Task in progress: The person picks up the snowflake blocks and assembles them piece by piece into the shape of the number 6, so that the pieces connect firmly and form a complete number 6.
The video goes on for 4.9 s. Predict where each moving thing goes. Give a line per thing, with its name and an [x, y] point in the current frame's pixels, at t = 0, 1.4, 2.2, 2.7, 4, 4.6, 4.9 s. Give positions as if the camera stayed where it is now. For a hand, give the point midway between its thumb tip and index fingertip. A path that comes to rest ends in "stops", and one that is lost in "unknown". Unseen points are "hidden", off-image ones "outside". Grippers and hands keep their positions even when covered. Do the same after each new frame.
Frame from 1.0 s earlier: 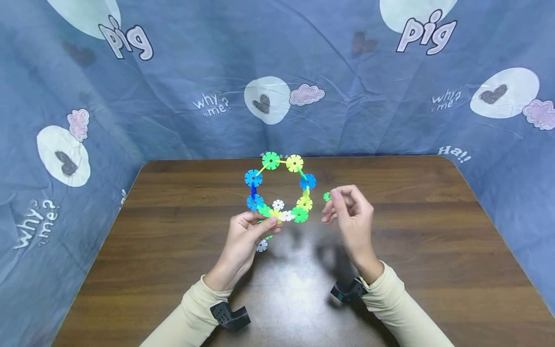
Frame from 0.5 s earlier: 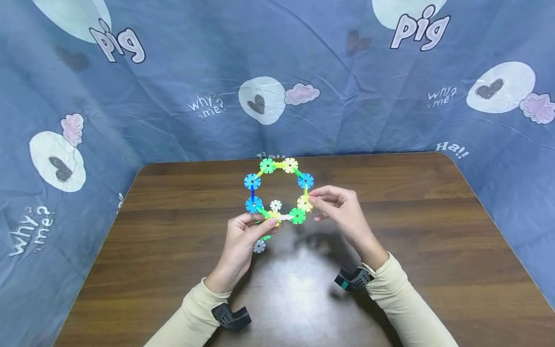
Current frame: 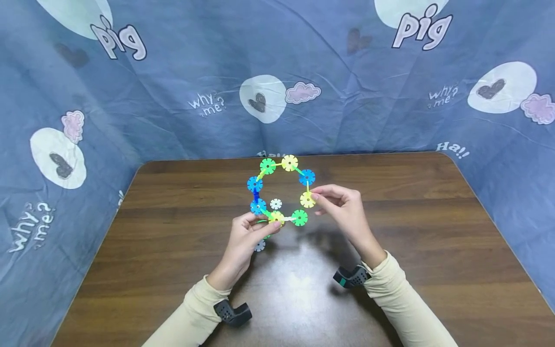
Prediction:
ring of colorful snowflake blocks: [281, 191] [277, 194] [275, 200] stops
green snowflake block: hidden hidden hidden hidden [325, 200] [294, 217] [295, 219]
right hand: [303, 194] [300, 196] [295, 203] [295, 205] [315, 197] [291, 214] [288, 218]

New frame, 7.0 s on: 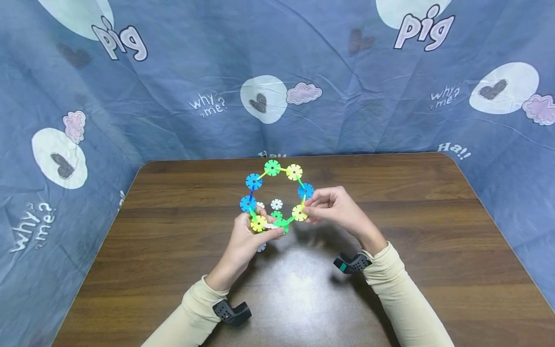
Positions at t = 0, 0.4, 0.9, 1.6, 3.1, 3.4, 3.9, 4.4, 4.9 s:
ring of colorful snowflake blocks: [277, 197] [280, 201] [278, 200] [280, 208] [282, 211] stops
green snowflake block: [290, 221] [294, 226] [294, 222] [299, 225] [300, 229] stops
left hand: [268, 225] [271, 230] [272, 225] [250, 202] stops
right hand: [297, 211] [299, 216] [291, 200] [295, 204] [300, 201] stops

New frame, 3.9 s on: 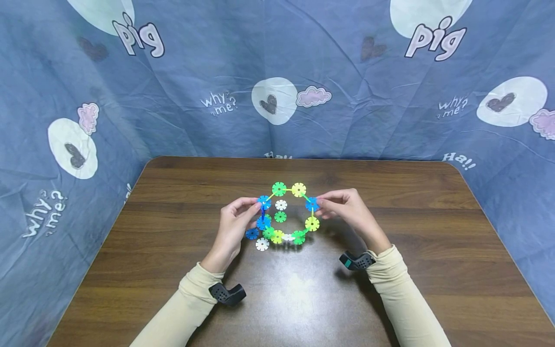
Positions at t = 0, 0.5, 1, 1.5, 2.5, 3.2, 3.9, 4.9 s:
ring of colorful snowflake blocks: [288, 213] [288, 213] [288, 215] [288, 215] [288, 216] [290, 221] [288, 260] [288, 262]
blue snowflake block: hidden hidden hidden hidden hidden [340, 211] [303, 219] [296, 226]
left hand: [253, 203] [253, 203] [253, 204] [253, 204] [254, 205] [256, 207] [274, 225] [277, 228]
right hand: [308, 201] [308, 201] [307, 204] [307, 203] [312, 207] [328, 212] [299, 218] [293, 225]

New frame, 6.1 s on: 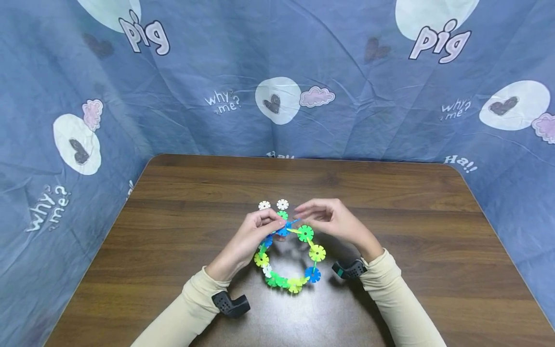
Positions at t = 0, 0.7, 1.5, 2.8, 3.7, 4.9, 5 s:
ring of colorful snowflake blocks: [290, 257] [294, 250] [281, 265] [282, 270] [283, 258] stops
green snowflake block: [283, 215] [283, 215] [283, 215] [279, 216] [300, 215] [298, 219] [298, 219]
right hand: [292, 218] [294, 223] [280, 216] [270, 216] [293, 214] [290, 219] [290, 219]

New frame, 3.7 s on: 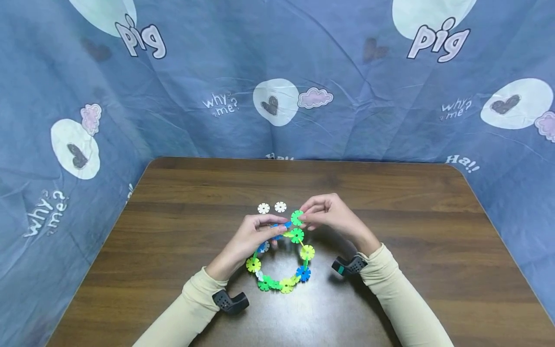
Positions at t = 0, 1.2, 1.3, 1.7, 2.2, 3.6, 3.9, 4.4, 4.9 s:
ring of colorful snowflake blocks: [281, 260] [280, 263] [280, 263] [283, 260] [287, 269] [285, 273] [286, 275] [285, 276] [282, 281]
green snowflake block: [297, 218] [295, 222] [295, 222] [293, 219] [287, 226] [286, 230] [287, 230] [286, 233] [287, 237]
white snowflake block: [280, 207] [280, 207] [280, 207] [280, 207] [280, 207] [290, 213] [297, 217] [295, 221] [294, 227]
right hand: [291, 216] [289, 221] [289, 221] [287, 220] [281, 223] [281, 210] [290, 213] [290, 219] [287, 226]

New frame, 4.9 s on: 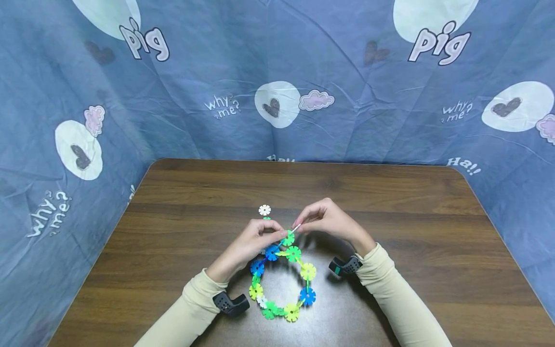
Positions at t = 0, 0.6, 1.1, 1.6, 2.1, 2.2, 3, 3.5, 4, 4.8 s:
ring of colorful snowflake blocks: [283, 282] [283, 280] [283, 282] [282, 280] [281, 282] [281, 281] [280, 276] [277, 275] [277, 276] [294, 280]
green snowflake block: [288, 238] [286, 238] [281, 239] [280, 237] [279, 240] [279, 239] [277, 236] [276, 235] [276, 235] [278, 240]
white snowflake block: [296, 228] [293, 229] [288, 227] [286, 227] [286, 227] [284, 226] [283, 223] [282, 223] [282, 223] [279, 229]
green snowflake block: [266, 219] [266, 219] [266, 219] hidden hidden hidden [288, 213] [288, 212] [287, 214] [279, 220]
left hand: [279, 233] [277, 233] [274, 230] [276, 229] [276, 228] [277, 227] [275, 224] [275, 224] [275, 224] [271, 221]
right hand: [288, 228] [285, 228] [276, 232] [267, 234] [273, 231] [276, 225] [281, 210] [281, 210] [280, 212] [271, 214]

